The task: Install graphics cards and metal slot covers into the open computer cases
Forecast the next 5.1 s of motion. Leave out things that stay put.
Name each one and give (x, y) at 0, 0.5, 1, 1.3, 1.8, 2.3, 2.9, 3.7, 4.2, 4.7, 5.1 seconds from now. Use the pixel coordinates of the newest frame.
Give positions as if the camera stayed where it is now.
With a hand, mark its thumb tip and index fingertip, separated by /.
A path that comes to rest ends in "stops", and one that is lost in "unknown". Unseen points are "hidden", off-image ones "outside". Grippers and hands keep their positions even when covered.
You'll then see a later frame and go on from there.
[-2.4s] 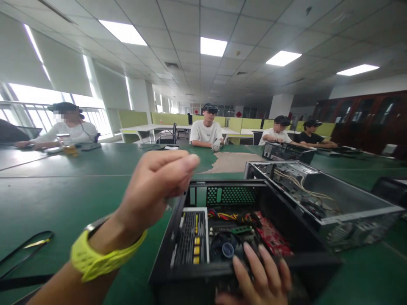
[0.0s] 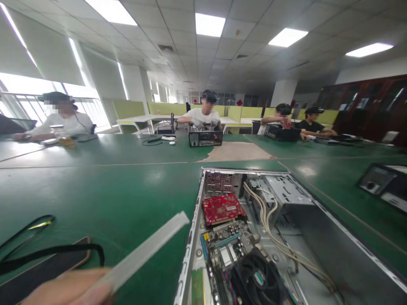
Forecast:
metal slot cover: hidden hidden hidden (168, 231) (171, 224) (169, 221) (167, 225) (169, 224) (168, 224) (171, 223) (162, 234)
motherboard with black fan and red graphics card: (238, 254) (238, 254) (238, 281) (248, 290) (240, 288) (233, 275) (234, 280) (232, 271) (235, 269) (233, 276) (239, 270)

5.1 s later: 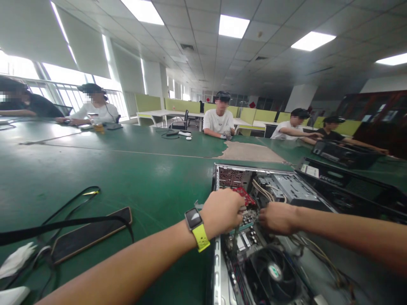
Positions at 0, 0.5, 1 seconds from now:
motherboard with black fan and red graphics card: (258, 246) (277, 228) (322, 211)
green memory stick: hidden (229, 185) (215, 176)
left hand: (237, 211)/(236, 212) (221, 166)/(223, 169) (207, 159)/(207, 162)
right hand: (268, 228)/(271, 228) (292, 208)/(293, 207) (334, 174)/(350, 178)

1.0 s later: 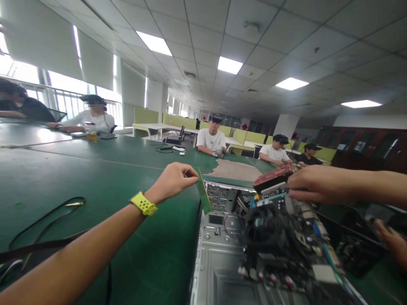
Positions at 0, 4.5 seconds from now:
silver computer case: (254, 250) (230, 212)
motherboard with black fan and red graphics card: (283, 225) (228, 217)
left hand: (198, 178)/(198, 180) (192, 228)/(187, 205)
right hand: (289, 195)/(301, 198) (272, 223)/(267, 223)

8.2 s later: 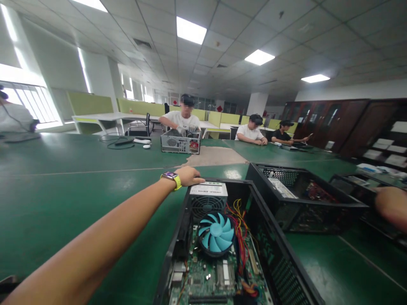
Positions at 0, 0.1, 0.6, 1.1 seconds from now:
black computer case with blue fan: (229, 250) (226, 251) (211, 265) (217, 256)
metal slot cover: (139, 251) (135, 253) (103, 267) hidden
left hand: (205, 181)/(197, 182) (200, 182)/(193, 183) (123, 281)/(100, 289) (221, 237)/(220, 235)
right hand: (272, 274)/(274, 279) (273, 263)/(274, 264) (248, 251)/(251, 245) (241, 241)/(233, 231)

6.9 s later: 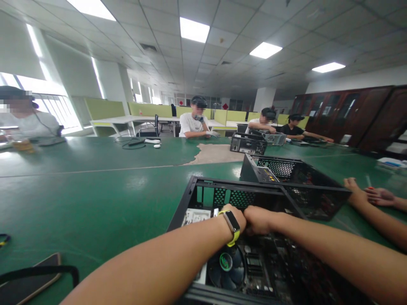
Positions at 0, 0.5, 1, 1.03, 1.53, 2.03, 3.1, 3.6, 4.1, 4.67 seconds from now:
black computer case with yellow-marked power supply: (293, 183) (293, 183) (293, 183) (293, 183) (293, 183) (293, 183) hidden (231, 219) stops
black computer case with white-labelled power supply: (254, 246) (252, 236) (194, 206) (194, 200) (262, 143) stops
metal slot cover: hidden (126, 257) (159, 220) (160, 219) (175, 202) (233, 182) hidden (193, 169) (214, 182) hidden
left hand: (241, 229)/(238, 229) (214, 260)/(207, 256) (147, 214)/(148, 193) (149, 206)/(150, 186) (167, 183)/(173, 179) (228, 186)/(226, 200) unknown

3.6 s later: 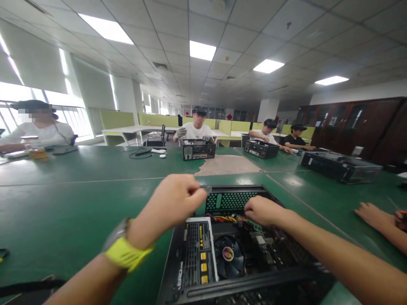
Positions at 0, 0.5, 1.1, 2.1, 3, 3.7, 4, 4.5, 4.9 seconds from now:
black computer case with yellow-marked power supply: (245, 250) (245, 250) (245, 250) (242, 228) (181, 161) stops
metal slot cover: (203, 190) (222, 199) hidden (189, 191) (189, 299) (201, 295) (201, 294) (200, 291) (206, 284)
left hand: (203, 197)/(189, 211) (250, 231)/(247, 223) (238, 223)/(236, 226) (231, 202)/(227, 205) (183, 284)/(184, 287) (191, 299)/outside (185, 300)/(185, 301) (181, 297)/(185, 292) (191, 300)/(193, 299)

